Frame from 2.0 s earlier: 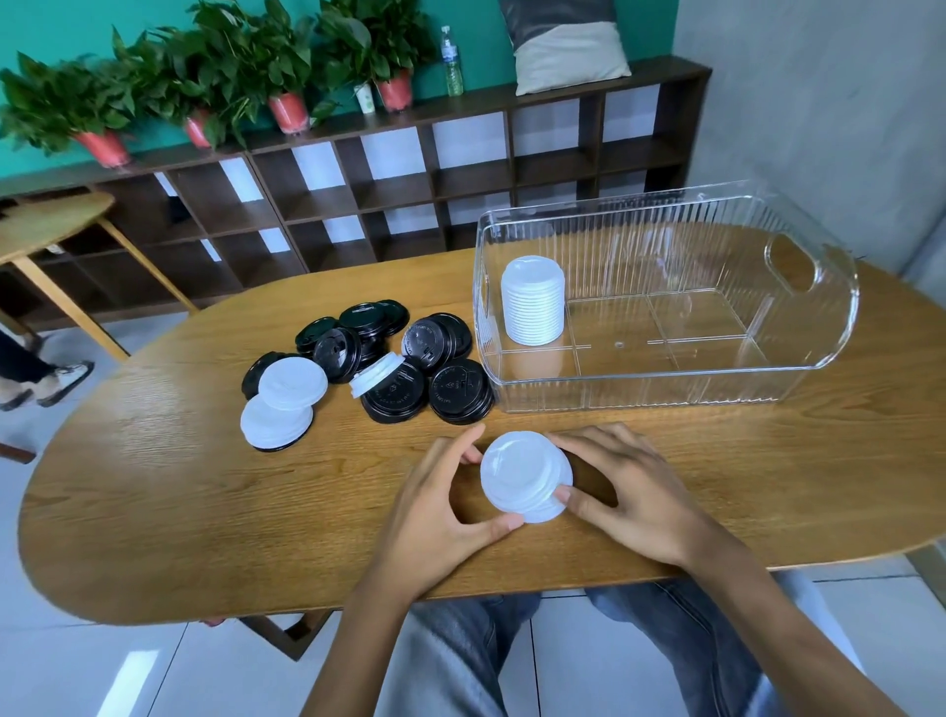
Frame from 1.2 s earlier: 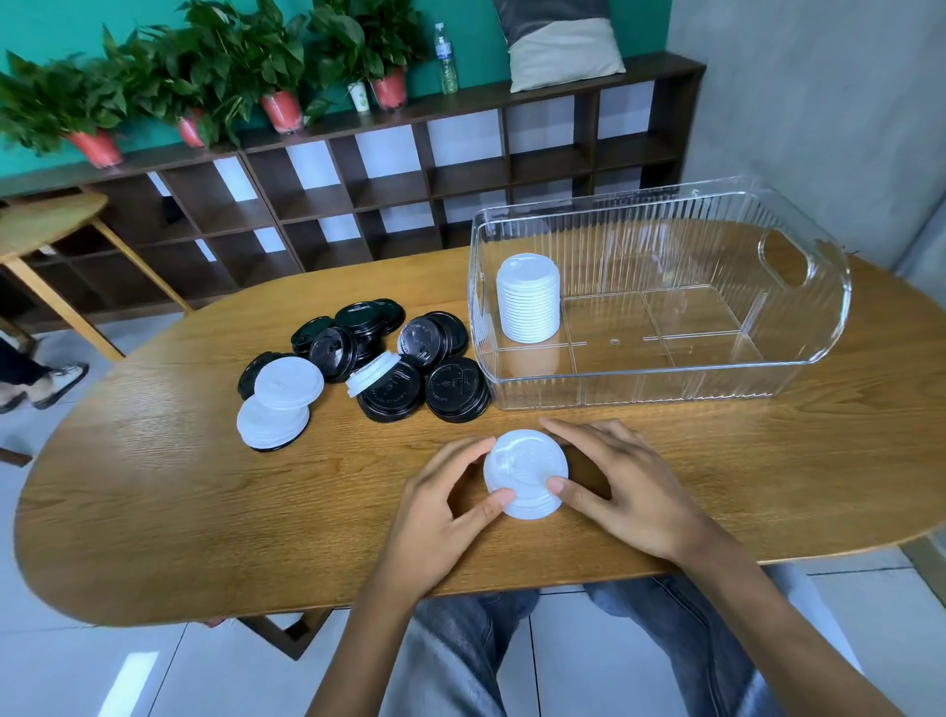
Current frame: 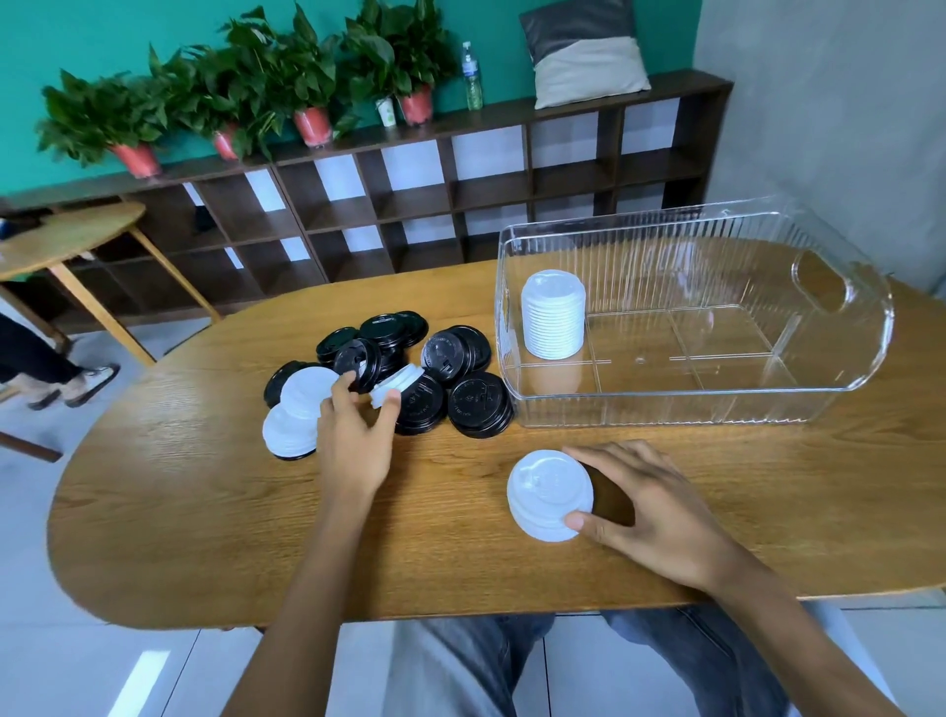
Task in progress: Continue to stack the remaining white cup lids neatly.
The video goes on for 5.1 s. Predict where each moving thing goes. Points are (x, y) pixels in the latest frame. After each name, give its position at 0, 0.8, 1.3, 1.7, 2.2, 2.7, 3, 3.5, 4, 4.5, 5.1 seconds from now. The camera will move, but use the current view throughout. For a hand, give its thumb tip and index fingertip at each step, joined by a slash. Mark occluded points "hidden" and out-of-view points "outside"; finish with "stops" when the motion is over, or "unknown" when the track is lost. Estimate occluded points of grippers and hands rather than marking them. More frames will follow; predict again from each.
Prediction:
white cup lid: (396, 384) (551, 484) (554, 488) (558, 489) (557, 488) (560, 489) (560, 490) hidden hidden hidden hidden
white cup lid: (307, 392) (307, 392) (307, 392) (307, 392) (307, 392) (307, 392) (307, 392) (307, 392) (315, 396) (477, 456) (548, 482)
left hand: (390, 389)/(354, 373) (570, 529)/(520, 438) (565, 536)/(526, 447) (563, 533)/(527, 450) (565, 533)/(525, 445) (566, 534)/(529, 446) (564, 535)/(530, 450) (320, 414)/(303, 399) (330, 414)/(281, 393) (481, 496)/(437, 428) (548, 525)/(519, 439)
right hand: (569, 517)/(561, 446) (580, 501)/(563, 447) (587, 479)/(570, 433) (589, 480)/(567, 442) (588, 485)/(570, 453) (595, 489)/(568, 458) (596, 487)/(568, 458) (576, 500)/(561, 435) (559, 520)/(555, 448) (558, 512)/(552, 451) (576, 488)/(557, 445)

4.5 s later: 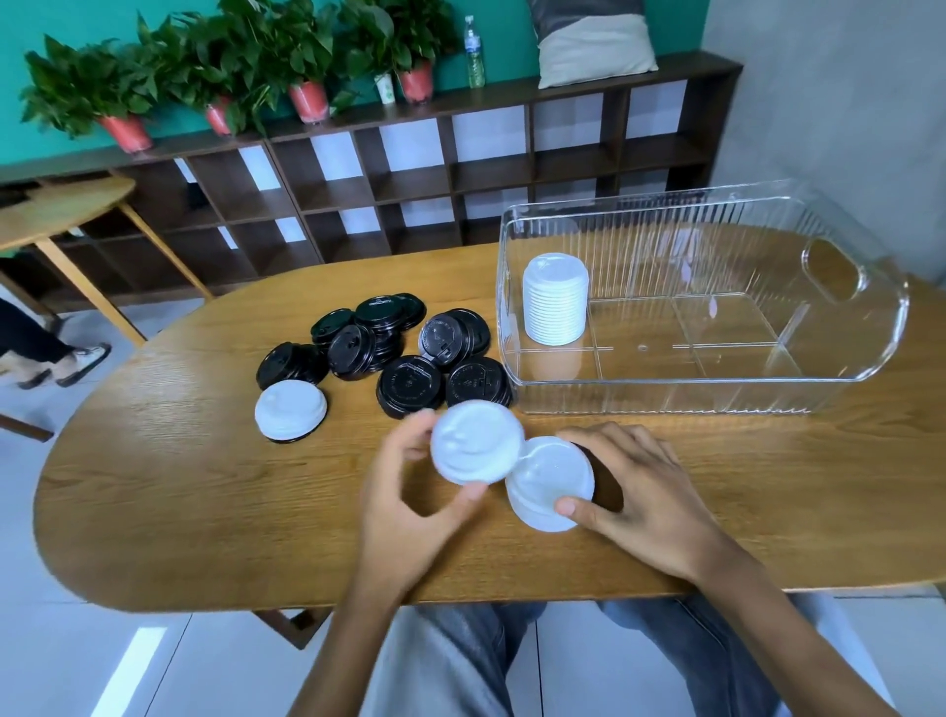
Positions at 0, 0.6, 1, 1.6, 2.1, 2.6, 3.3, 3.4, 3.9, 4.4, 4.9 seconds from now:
white cup lid: (476, 442) (548, 469) (549, 471) hidden hidden hidden hidden hidden hidden hidden hidden
white cup lid: (290, 408) (290, 408) (290, 408) (290, 408) (295, 407) (404, 467) (425, 482) (423, 481) (543, 464) (553, 468) (554, 470)
left hand: (478, 483)/(435, 413) (546, 513)/(519, 425) (555, 511)/(521, 429) (471, 452)/(444, 399) (325, 429)/(260, 388) (442, 502)/(388, 423) (438, 519)/(411, 436) (438, 518)/(412, 436) (560, 505)/(520, 426) (564, 502)/(523, 423) (565, 511)/(522, 430)
right hand: (557, 500)/(551, 438) (577, 476)/(557, 432) (570, 481)/(556, 436) (557, 502)/(557, 435) (561, 499)/(557, 435) (561, 499)/(559, 436) (564, 498)/(560, 436) (563, 498)/(559, 435) (584, 471)/(567, 425) (577, 469)/(561, 432) (571, 486)/(558, 430)

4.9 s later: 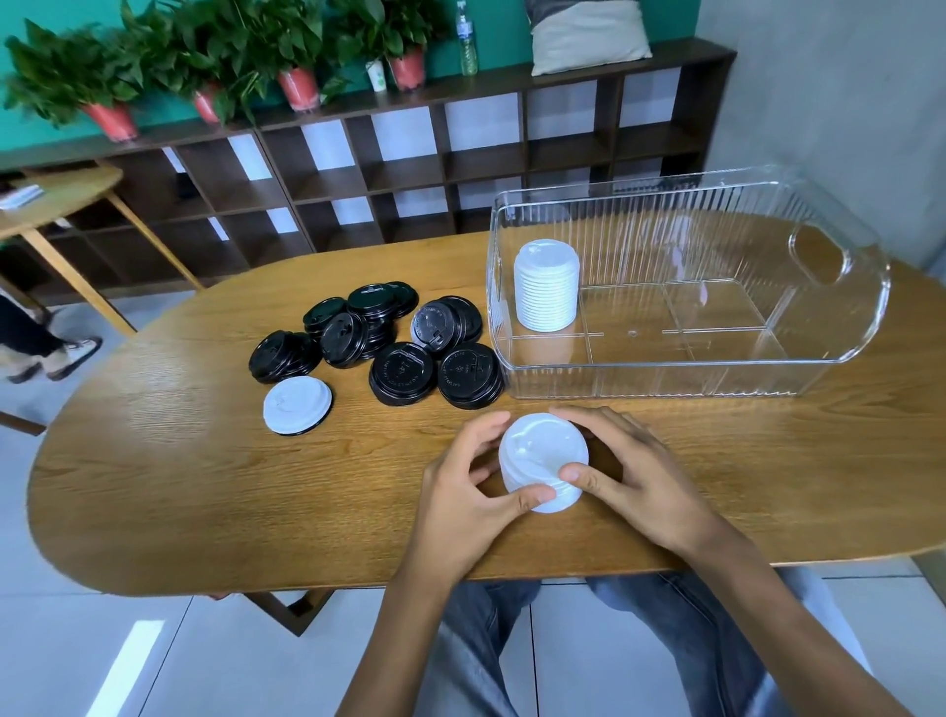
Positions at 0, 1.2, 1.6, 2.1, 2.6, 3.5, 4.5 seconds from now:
white cup lid: (297, 404) (294, 402) (294, 403) (291, 399) (308, 396) (526, 434) (541, 444)
left hand: (555, 491)/(513, 412) (312, 416)/(268, 386) (306, 414)/(252, 387) (297, 405)/(253, 390) (316, 408)/(278, 389) (534, 462)/(492, 407) (548, 481)/(514, 414)
right hand: (560, 466)/(548, 413) (549, 479)/(549, 414) (549, 478)/(549, 417) (553, 480)/(548, 415) (554, 480)/(549, 416) (575, 444)/(554, 418) (572, 446)/(551, 408)

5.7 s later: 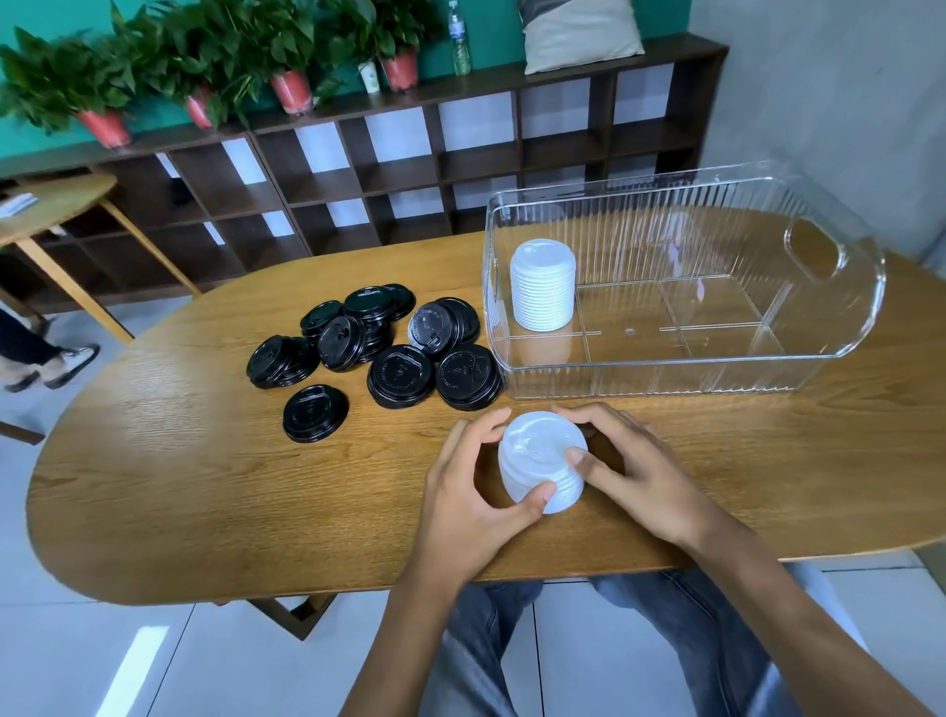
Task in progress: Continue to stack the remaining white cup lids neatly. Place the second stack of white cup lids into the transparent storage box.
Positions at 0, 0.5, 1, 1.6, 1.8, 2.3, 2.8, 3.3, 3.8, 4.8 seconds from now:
stack of white cup lids: (541, 464) (542, 462) (543, 460) (543, 461) (544, 459) (543, 459) (543, 460) (545, 460) (545, 458) (651, 253)
left hand: (551, 485)/(517, 410) (548, 481)/(517, 412) (547, 474)/(513, 411) (549, 476)/(509, 405) (553, 479)/(513, 408) (546, 474)/(513, 416) (550, 476)/(512, 414) (549, 477)/(512, 412) (463, 427)/(462, 412) (470, 436)/(472, 419)
right hand: (565, 452)/(553, 426) (566, 443)/(554, 412) (576, 439)/(553, 403) (577, 441)/(550, 415) (581, 441)/(548, 411) (578, 438)/(546, 406) (575, 441)/(547, 408) (573, 445)/(549, 411) (547, 485)/(555, 393) (632, 282)/(672, 217)

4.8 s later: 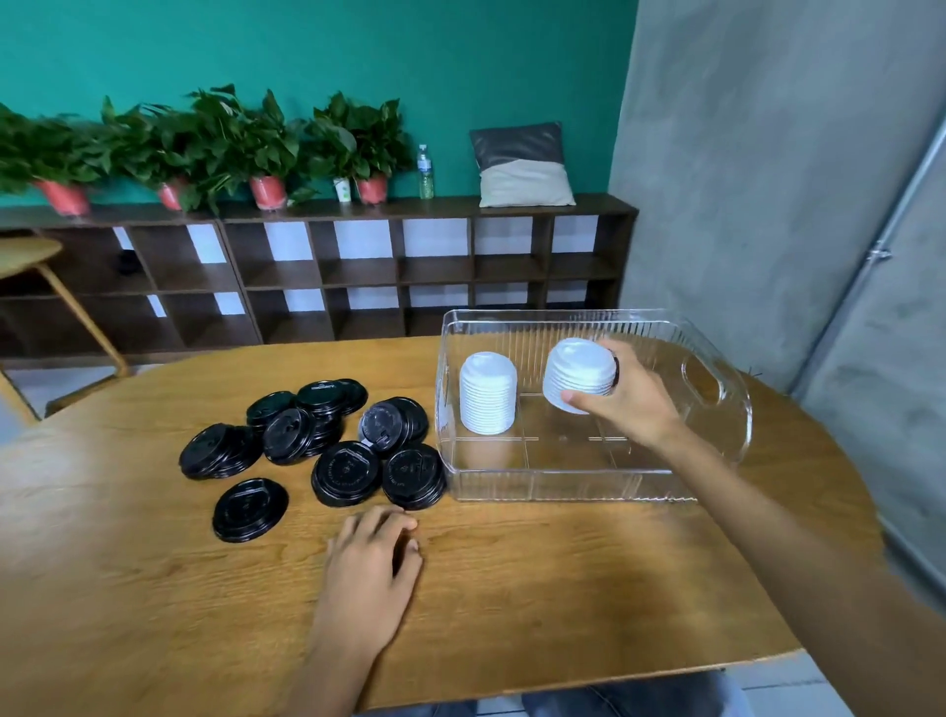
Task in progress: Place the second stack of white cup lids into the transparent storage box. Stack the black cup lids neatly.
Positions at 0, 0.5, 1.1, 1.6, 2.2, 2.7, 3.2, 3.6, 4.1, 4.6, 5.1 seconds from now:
stack of white cup lids: (578, 375) (560, 397) stops
black cup lid: (412, 472) (412, 472) (412, 472) (412, 472) (414, 479) (419, 484) (454, 543) (470, 538) (446, 549) (391, 507) (379, 499)
left hand: (412, 537)/(415, 520) (413, 534)/(416, 517) (410, 533)/(412, 521) (431, 513)/(392, 455) (425, 504)/(393, 455) (438, 508)/(399, 447) (468, 603)/(453, 482) (466, 591)/(449, 480) (475, 589)/(453, 488) (427, 521)/(371, 463) (402, 529)/(374, 475)
right hand: (563, 399)/(594, 347) (549, 415)/(580, 380) (578, 384)/(586, 359) (527, 560)/(521, 544) (531, 557)/(524, 546) (532, 556)/(524, 546) (529, 556)/(524, 532) (523, 558)/(518, 526) (507, 574)/(491, 529) (509, 573)/(493, 525) (512, 570)/(498, 522)

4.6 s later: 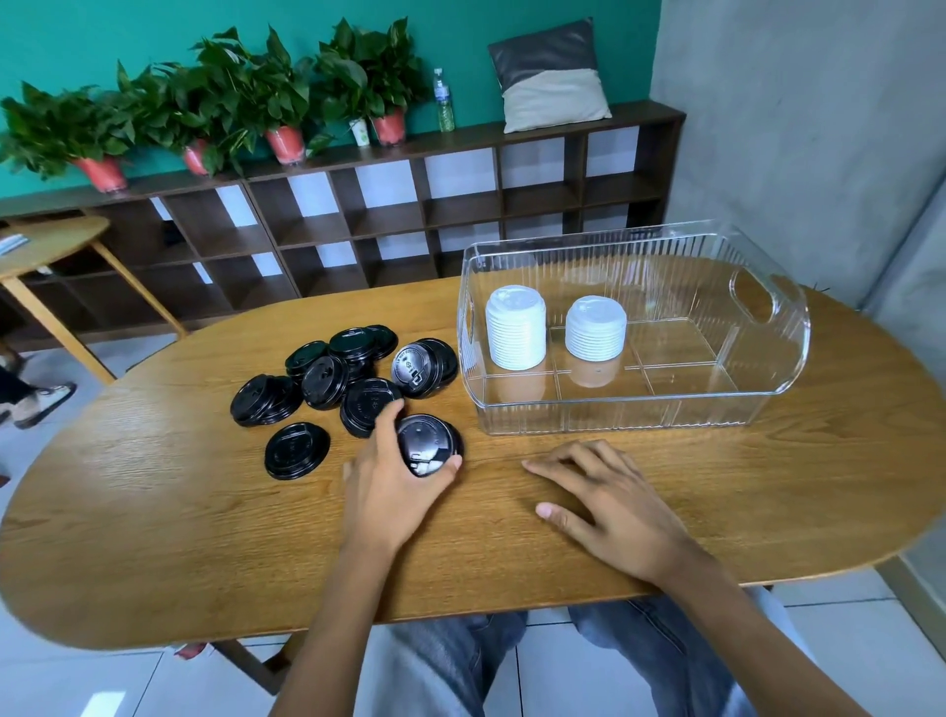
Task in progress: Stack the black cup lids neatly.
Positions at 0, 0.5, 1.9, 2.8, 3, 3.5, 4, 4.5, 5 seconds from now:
black cup lid: (424, 444) (412, 437) (535, 486) (529, 490) (542, 494) stops
black cup lid: hidden (427, 449) (427, 449) (442, 451) (505, 482) (524, 484) (533, 480) stops
left hand: (459, 455)/(401, 403) (436, 463)/(405, 414) (478, 478)/(487, 449) (447, 482)/(422, 420) (501, 522)/(492, 437) (511, 518)/(505, 431) (522, 514)/(514, 424) (531, 512)/(514, 429) (532, 509)/(516, 432)
right hand: (541, 501)/(525, 457) (543, 498)/(530, 454) (547, 515)/(550, 421) (547, 513)/(550, 419) (549, 513)/(550, 416) (554, 514)/(549, 417) (562, 511)/(551, 420) (554, 489)/(549, 436) (558, 485)/(547, 443)

